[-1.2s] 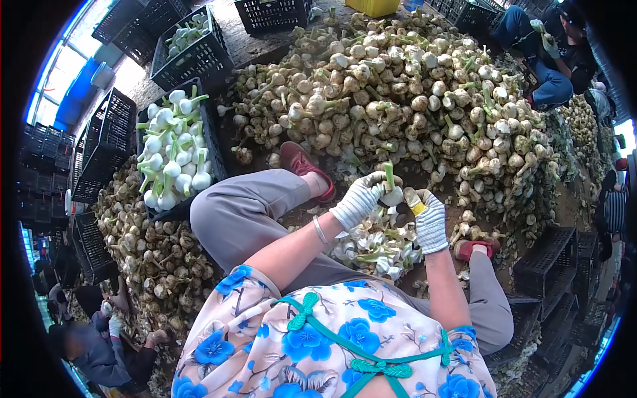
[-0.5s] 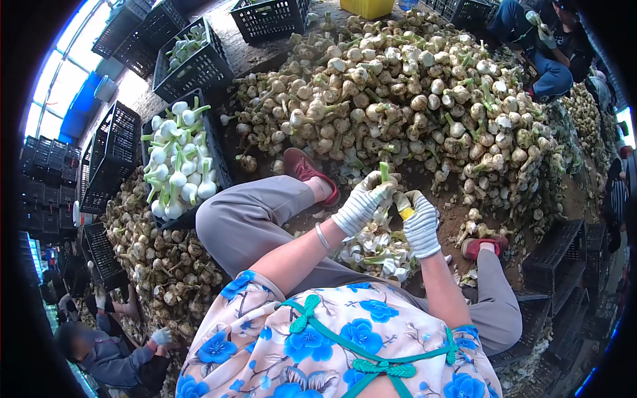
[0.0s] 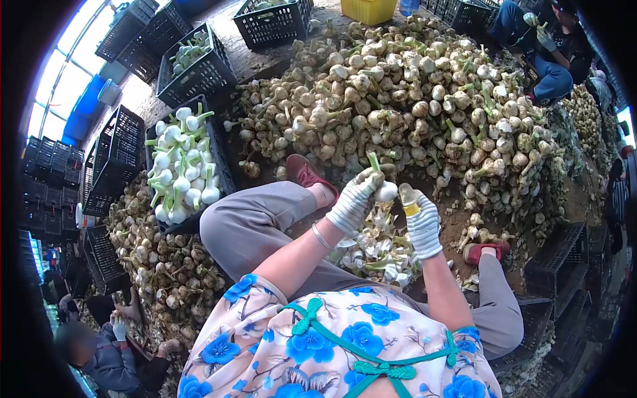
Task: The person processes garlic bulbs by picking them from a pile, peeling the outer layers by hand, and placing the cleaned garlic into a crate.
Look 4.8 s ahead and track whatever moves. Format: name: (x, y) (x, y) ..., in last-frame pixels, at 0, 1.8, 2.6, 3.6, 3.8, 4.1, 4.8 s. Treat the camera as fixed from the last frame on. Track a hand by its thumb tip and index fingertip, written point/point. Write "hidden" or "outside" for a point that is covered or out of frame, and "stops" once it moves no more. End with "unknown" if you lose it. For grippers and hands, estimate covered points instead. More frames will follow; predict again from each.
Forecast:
small knife with yellow handle: (410, 205) (405, 237) (440, 211) (422, 212) (416, 213) (421, 212) (408, 205)
garlic bulb with green stem: (385, 189) (216, 78) hidden hidden hidden hidden hidden
garlic bulb with green stem: hidden hidden hidden hidden (398, 200) (393, 201) (386, 190)
left hand: (381, 174)/(390, 169) (195, 83)/(226, 76) (419, 206)/(404, 188) (413, 205)/(407, 183) (406, 198)/(407, 188) (403, 201)/(407, 191) (397, 200)/(393, 178)
right hand: (405, 198)/(404, 201) (401, 233)/(405, 228) (440, 200)/(442, 195) (421, 185)/(405, 189) (408, 189)/(393, 195) (412, 193)/(400, 196) (406, 194)/(402, 188)

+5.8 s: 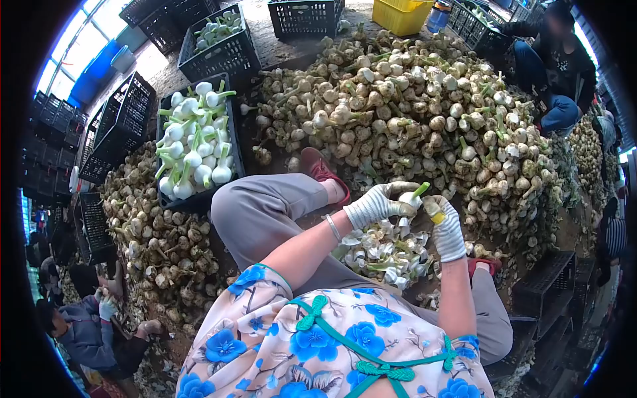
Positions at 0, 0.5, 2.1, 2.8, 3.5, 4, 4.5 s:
small knife with yellow handle: (436, 215) (428, 225) (429, 238) (434, 225) (441, 209) (437, 217) (434, 210)
garlic bulb with green stem: (410, 201) (410, 202) (273, 64) hidden hidden hidden hidden
garlic bulb with long stalk: hidden hidden hidden hidden (426, 194) (416, 207) (415, 201)
left hand: (417, 212)/(421, 188) (415, 205)/(420, 187) (260, 84)/(277, 83) (399, 179)/(402, 182) (423, 204)/(426, 188) (412, 187)/(427, 203) (408, 180)/(424, 191)
right hand: (430, 200)/(426, 206) (424, 212)/(423, 214) (425, 231)/(425, 232) (469, 246)/(477, 239) (435, 197)/(427, 197) (436, 203)/(428, 202) (433, 199)/(432, 192)

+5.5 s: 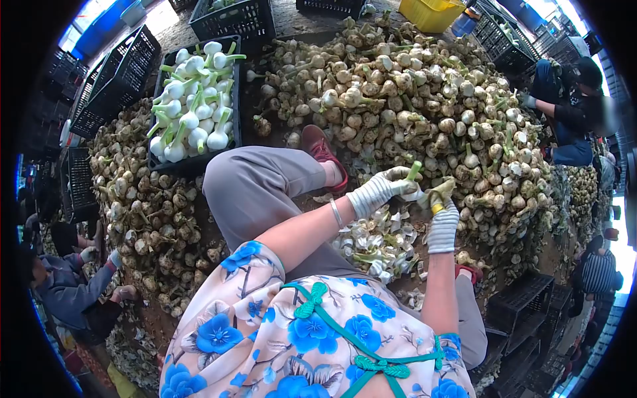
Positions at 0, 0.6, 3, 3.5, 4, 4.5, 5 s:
small knife with yellow handle: (437, 205) (465, 249) hidden hidden hidden (436, 222) (442, 215)
large garlic bulb with green stem: hidden hidden (423, 199) (417, 187) (419, 198) (414, 185) (421, 213)
left hand: (418, 187)/(421, 177) (406, 165)/(408, 162) (432, 195)/(432, 180) (425, 188)/(417, 182) (432, 204)/(430, 170) (422, 196)/(419, 175) (427, 229)/(434, 201)
right hand: (437, 195)/(434, 189) (464, 242)/(456, 237) (400, 178)/(392, 173) (339, 169)/(332, 166) (315, 176)/(308, 170) (438, 207)/(436, 195) (442, 207)/(444, 197)

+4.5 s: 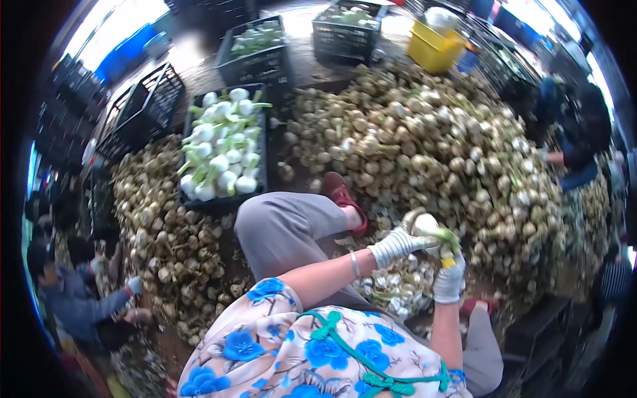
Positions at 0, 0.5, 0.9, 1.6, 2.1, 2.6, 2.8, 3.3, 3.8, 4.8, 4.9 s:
small knife with yellow handle: (447, 258) (454, 251) (458, 263) (438, 261) (423, 260) (414, 272) (411, 275) (390, 269) (420, 293) (466, 230) (463, 232)
large garlic bulb with green stem: (426, 226) (433, 250) (434, 246) (422, 239) (421, 235) (410, 225) (402, 219) (397, 215) (393, 91) hidden hidden
garlic bulb with thick stem: hidden hidden hidden hidden hidden hidden hidden hidden hidden (443, 195) (444, 217)
left hand: (434, 235)/(431, 216) (438, 264)/(444, 239) (430, 242)/(435, 231) (424, 226)/(426, 221) (422, 222)/(424, 219) (404, 196)/(414, 208) (395, 191)/(407, 202) (394, 192)/(402, 203) (379, 87)/(400, 95) (457, 170)/(453, 171) (463, 189)/(458, 183)
right hand: (449, 243)/(446, 233) (453, 243)/(454, 234) (451, 251)/(454, 240) (419, 267)/(426, 259) (423, 252)/(433, 243) (422, 267)/(423, 266) (412, 274)/(415, 268) (391, 270)/(393, 265) (418, 288)/(421, 283) (457, 224)/(452, 215) (442, 230)/(444, 214)

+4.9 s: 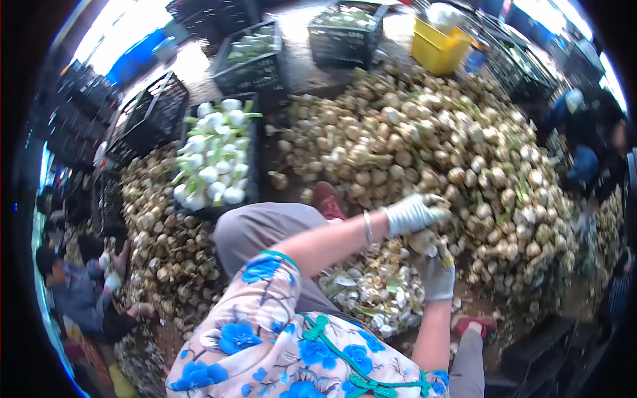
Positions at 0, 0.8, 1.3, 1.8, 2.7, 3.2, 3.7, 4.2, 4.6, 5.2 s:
small knife with yellow handle: (446, 257) (434, 279) (429, 280) (429, 273) (395, 283) (375, 287) (407, 304) (396, 281) (411, 231) (425, 181)
garlic bulb with thick stem: (425, 240) (404, 269) (406, 259) (405, 252) (389, 244) (378, 235) (346, 45) hidden hidden hidden
left hand: (447, 209)/(445, 201) (414, 250)/(427, 246) (396, 241)/(423, 251) (405, 248)/(412, 240) (387, 224)/(401, 221) (373, 212)/(380, 217) (338, 52)/(362, 60) (328, 132)/(336, 137) (324, 151)/(333, 150) (360, 197)/(357, 174)
right hand: (421, 254)/(427, 236) (433, 265)/(429, 263) (427, 265)/(428, 252) (431, 268)/(433, 260) (409, 298)/(410, 291) (370, 273)/(371, 273) (403, 297)/(403, 295) (390, 276)/(392, 272) (410, 224)/(419, 217) (416, 172)/(414, 164)

